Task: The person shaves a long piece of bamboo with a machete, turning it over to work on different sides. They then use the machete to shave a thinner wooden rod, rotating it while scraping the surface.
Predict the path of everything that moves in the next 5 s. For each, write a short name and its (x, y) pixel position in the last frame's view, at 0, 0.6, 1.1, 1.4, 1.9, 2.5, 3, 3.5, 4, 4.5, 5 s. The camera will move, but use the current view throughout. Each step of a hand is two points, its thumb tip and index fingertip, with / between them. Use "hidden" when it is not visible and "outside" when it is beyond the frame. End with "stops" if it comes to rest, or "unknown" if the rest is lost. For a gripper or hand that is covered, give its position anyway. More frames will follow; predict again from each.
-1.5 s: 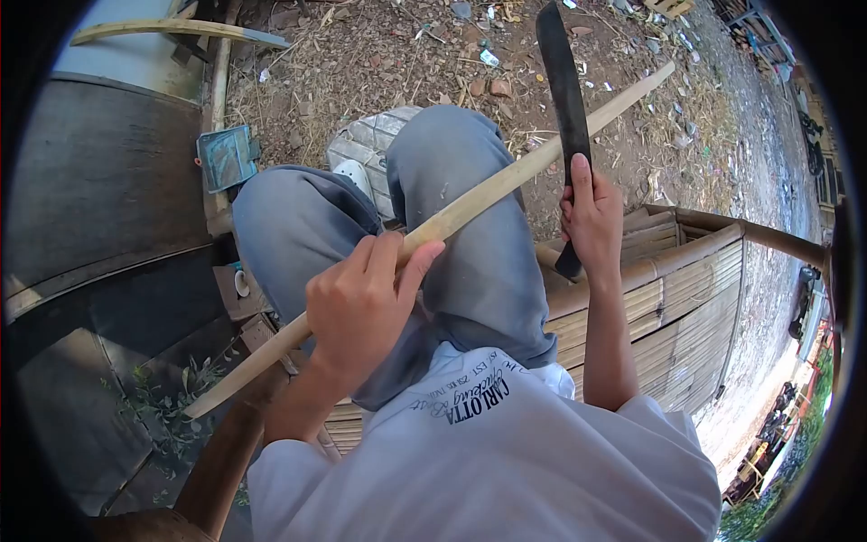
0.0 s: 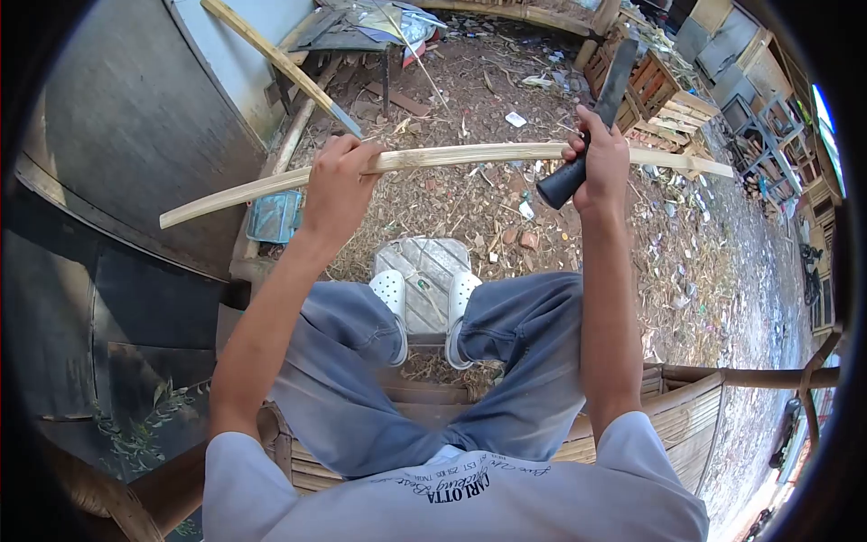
long pale bamboo strip: (440, 156) (459, 104) (517, 54) (489, 15) (451, 71) (368, 94) (341, 148) (347, 151) (312, 155) (327, 165) (345, 189)
machete with black handle: (603, 111) (568, 93) (576, 21) (542, 5) (502, 77) (449, 128) (452, 264) (468, 222) (408, 268) (392, 263) (392, 271)
left hand: (377, 163)/(383, 141) (419, 148)/(401, 136) (462, 128)/(453, 123) (454, 138)/(459, 125) (419, 117)/(422, 84) (369, 97)/(391, 114) (269, 114)/(346, 142) (337, 114)/(353, 159) (301, 130)/(322, 163) (307, 137)/(336, 173) (298, 163)/(337, 172)
right hand: (581, 100)/(589, 114) (539, 75)/(541, 83) (534, 9)/(533, 24) (494, 23)/(495, 38) (463, 96)/(464, 110) (431, 160)/(439, 176) (436, 296)/(442, 280) (436, 262)/(438, 263) (402, 307)/(409, 320) (392, 308)/(400, 323) (394, 311)/(401, 325)

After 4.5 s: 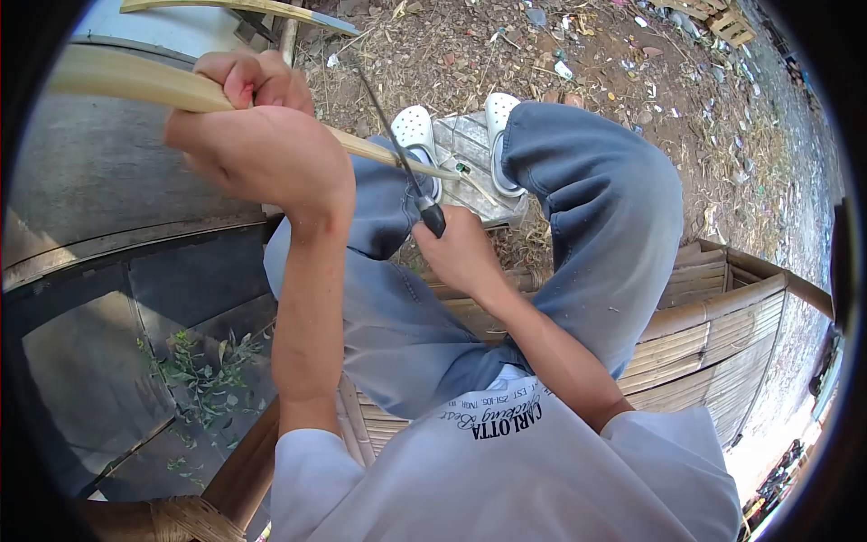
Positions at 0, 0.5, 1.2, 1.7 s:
long pale bamboo strip: (219, 98) (245, 121) (247, 110) (214, 160)
machete with black handle: (406, 165) (409, 175) (434, 161) (432, 134)
left hand: (173, 83)/(239, 100) (127, 151)/(239, 98) (127, 126)/(248, 81) (118, 199)/(230, 157)
right hand: (419, 222)/(434, 237) (422, 226)/(435, 239) (438, 214)/(450, 229) (426, 211)/(443, 224)

